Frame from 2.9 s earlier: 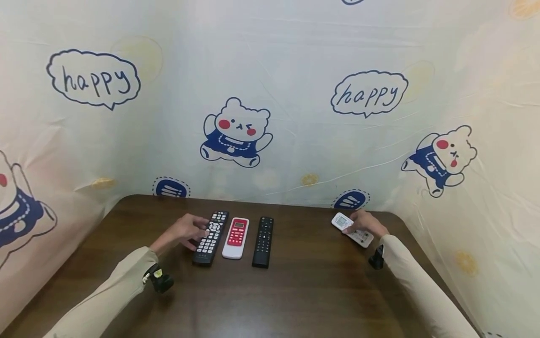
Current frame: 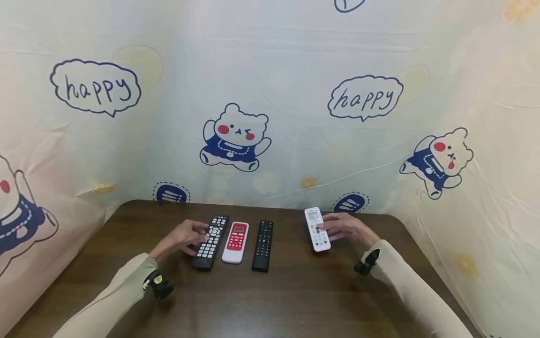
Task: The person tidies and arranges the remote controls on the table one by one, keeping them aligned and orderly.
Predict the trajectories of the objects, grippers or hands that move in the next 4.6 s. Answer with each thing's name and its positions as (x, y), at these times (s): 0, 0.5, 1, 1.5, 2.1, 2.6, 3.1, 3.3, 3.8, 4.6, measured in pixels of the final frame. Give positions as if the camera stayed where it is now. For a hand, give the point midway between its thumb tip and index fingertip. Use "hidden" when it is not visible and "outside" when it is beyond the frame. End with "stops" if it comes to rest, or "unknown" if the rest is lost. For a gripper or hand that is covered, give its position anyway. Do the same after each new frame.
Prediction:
white remote control with small screen: (317, 230) (312, 232) (306, 234) (300, 236) (293, 239) (290, 244) stops
left hand: (198, 232) (198, 232) (198, 232) (199, 233) (198, 232) (198, 232) (198, 232) (198, 232) (196, 232) (196, 216)
right hand: (313, 222) (308, 225) (302, 228) (295, 230) (289, 234) (288, 239) (289, 241) (289, 240) (291, 240) (305, 219)

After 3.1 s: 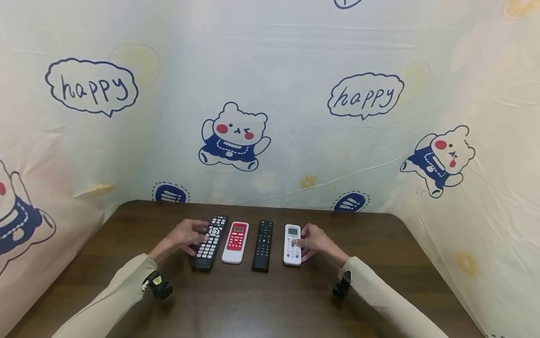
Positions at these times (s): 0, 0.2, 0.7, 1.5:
left hand: (198, 232) (197, 232) (195, 233) (195, 216)
right hand: (289, 240) (289, 240) (291, 240) (305, 218)

